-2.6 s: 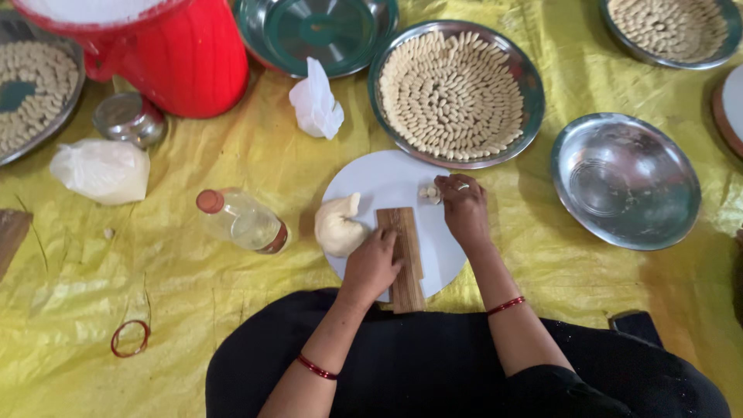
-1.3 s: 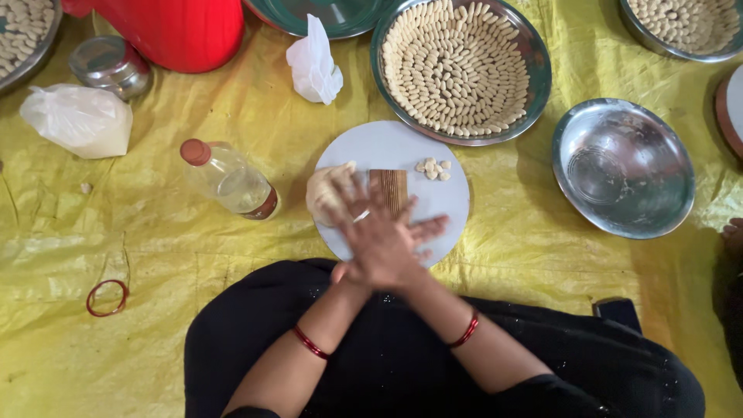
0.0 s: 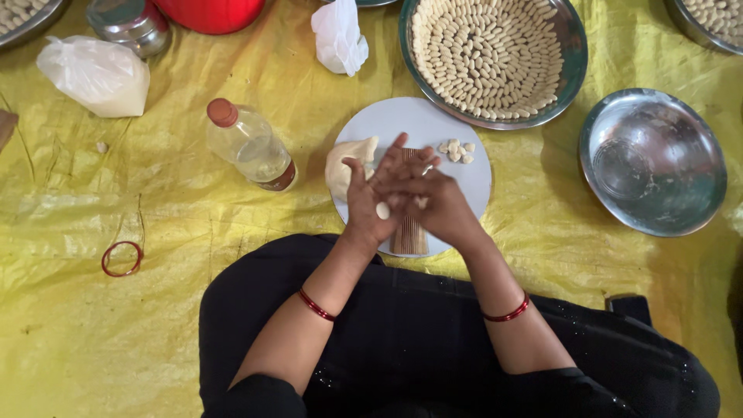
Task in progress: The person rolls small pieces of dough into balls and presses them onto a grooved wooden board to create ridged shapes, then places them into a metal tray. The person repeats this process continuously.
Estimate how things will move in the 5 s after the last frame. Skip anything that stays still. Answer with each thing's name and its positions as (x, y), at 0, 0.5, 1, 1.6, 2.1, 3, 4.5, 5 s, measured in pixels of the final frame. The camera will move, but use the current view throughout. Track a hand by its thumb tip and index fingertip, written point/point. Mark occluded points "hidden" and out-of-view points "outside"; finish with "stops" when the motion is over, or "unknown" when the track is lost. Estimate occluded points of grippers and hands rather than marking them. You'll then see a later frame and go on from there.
small dough piece: (382, 210) (442, 171) (416, 187) (417, 160) (440, 131) (564, 92) hidden hidden
left hand: (340, 154)/(407, 136) (421, 203)/(399, 174) (416, 221)/(396, 180) (410, 214)/(396, 179) (413, 219)/(396, 177) (414, 217)/(395, 175) (400, 175)/(435, 162) (378, 164)/(423, 142)
right hand: (392, 206)/(386, 183) (437, 170)/(438, 162) (414, 188)/(412, 178) (414, 152)/(425, 126) (442, 139)/(446, 129) (564, 82)/(573, 78) (381, 205)/(388, 172) (362, 213)/(369, 169)

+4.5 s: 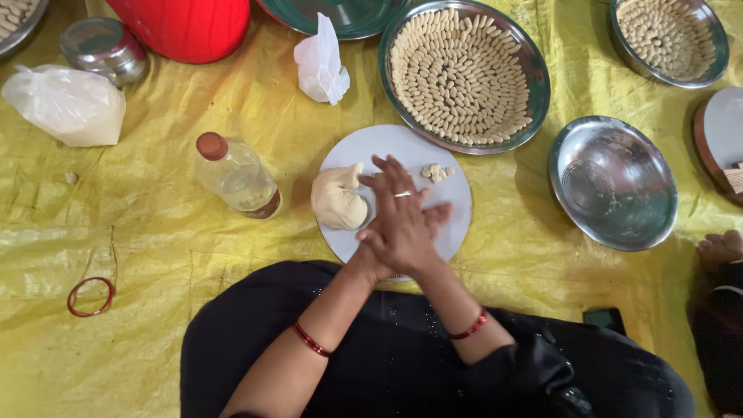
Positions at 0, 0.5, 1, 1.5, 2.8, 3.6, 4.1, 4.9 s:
small dough piece: hidden hidden hidden hidden (392, 203) (393, 183) (519, 110) (528, 110)
left hand: (379, 197)/(410, 185) (358, 186)/(400, 166) (345, 180)/(387, 160) (351, 194)/(414, 198) (397, 245)/(372, 197) (388, 241)/(373, 200) (391, 240)/(374, 194) (395, 238)/(376, 192)
right hand: (361, 225)/(367, 194) (342, 233)/(349, 191) (332, 247)/(342, 189) (364, 222)/(356, 196) (390, 208)/(393, 197) (390, 182)/(394, 167) (515, 110)/(517, 101) (536, 104)/(539, 99)

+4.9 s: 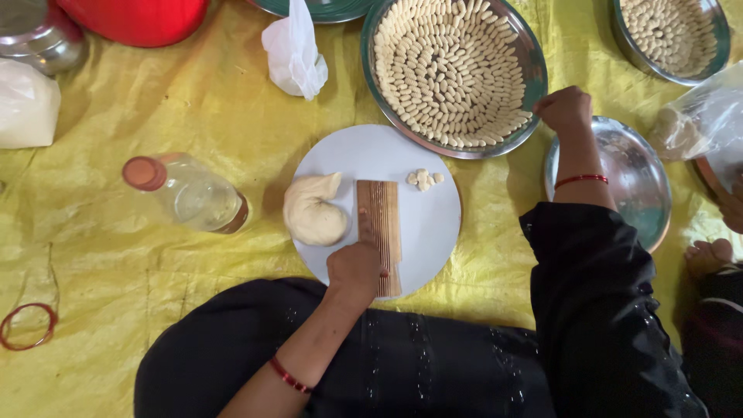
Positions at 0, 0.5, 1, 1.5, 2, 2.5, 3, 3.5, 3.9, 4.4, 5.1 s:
small dough piece: hidden hidden hidden hidden hidden hidden hidden hidden (346, 300) (322, 340) hidden
left hand: (379, 267)/(358, 215) outside/(549, 338) outside outside outside (400, 324)/(403, 272) (321, 233)/(369, 220) (312, 230)/(374, 226) (277, 242)/(336, 194) (259, 217)/(324, 177) (272, 215)/(346, 192)
right hand: (535, 107)/(538, 102) outside unknown

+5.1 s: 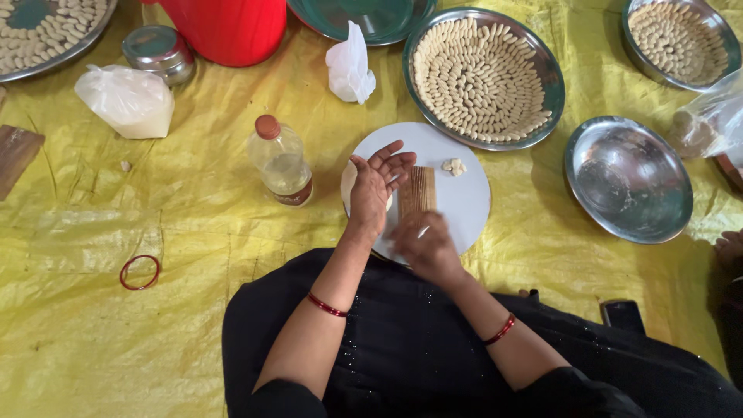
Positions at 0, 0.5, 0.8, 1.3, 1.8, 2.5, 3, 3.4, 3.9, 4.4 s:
small dough piece: hidden hidden hidden (402, 211) hidden hidden (403, 224) (413, 211) (423, 196) (419, 189)
left hand: (352, 155)/(403, 145) (358, 166)/(402, 149) (359, 164)/(405, 147) (371, 167)/(418, 148) (420, 194)/(444, 178) (393, 184)/(443, 178) (370, 175)/(425, 166) (372, 160)/(392, 149) (412, 213)/(398, 179) (415, 221)/(398, 183)
right hand: (397, 248)/(391, 242) (392, 221)/(384, 195) (404, 213)/(397, 191) (421, 197)/(433, 159) (384, 231)/(392, 167) (388, 235)/(388, 175) (399, 195)/(396, 174) (411, 208)/(414, 199) (420, 199)/(423, 189) (416, 189)/(421, 167)

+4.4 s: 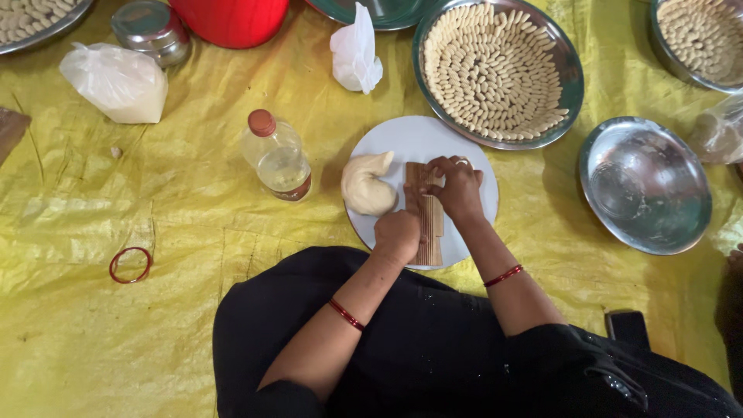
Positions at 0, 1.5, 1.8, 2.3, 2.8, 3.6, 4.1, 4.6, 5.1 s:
small dough piece: (425, 192) (561, 111) (560, 112) (563, 112) hidden hidden hidden hidden hidden
right hand: (421, 192)/(428, 170) (574, 94)/(573, 94) (565, 102)/(571, 101) (581, 100)/(588, 102) (577, 119)/(587, 108) (557, 111)/(564, 106) (559, 115)/(560, 110) (569, 118)/(587, 108) (553, 138)/(547, 144)

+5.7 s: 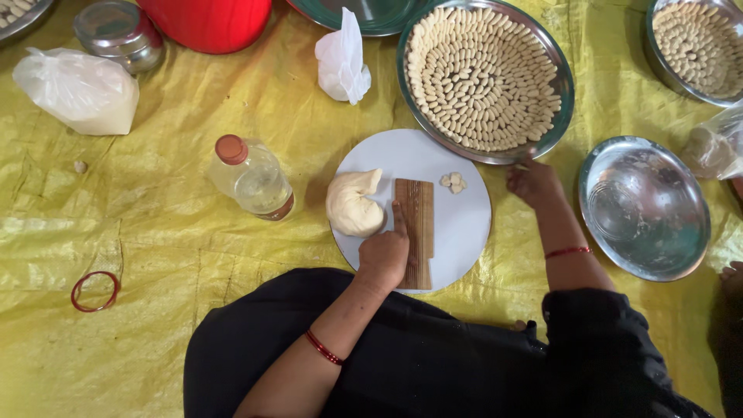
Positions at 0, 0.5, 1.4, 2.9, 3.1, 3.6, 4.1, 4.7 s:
metal tray of shaped dough: (485, 80) (483, 80) (509, 182) stops
left hand: (408, 257)/(391, 203) (400, 250)/(391, 206) outside (358, 417)/(321, 410) (356, 415)/(317, 406) (358, 417)/(322, 403) stops
right hand: (528, 155)/(518, 160) (508, 157)/(498, 167) (712, 279)/(732, 288) (513, 364)/(511, 371) (535, 362)/(525, 376) (550, 366)/(542, 378) (553, 377)/(544, 391) (550, 369)/(544, 385)

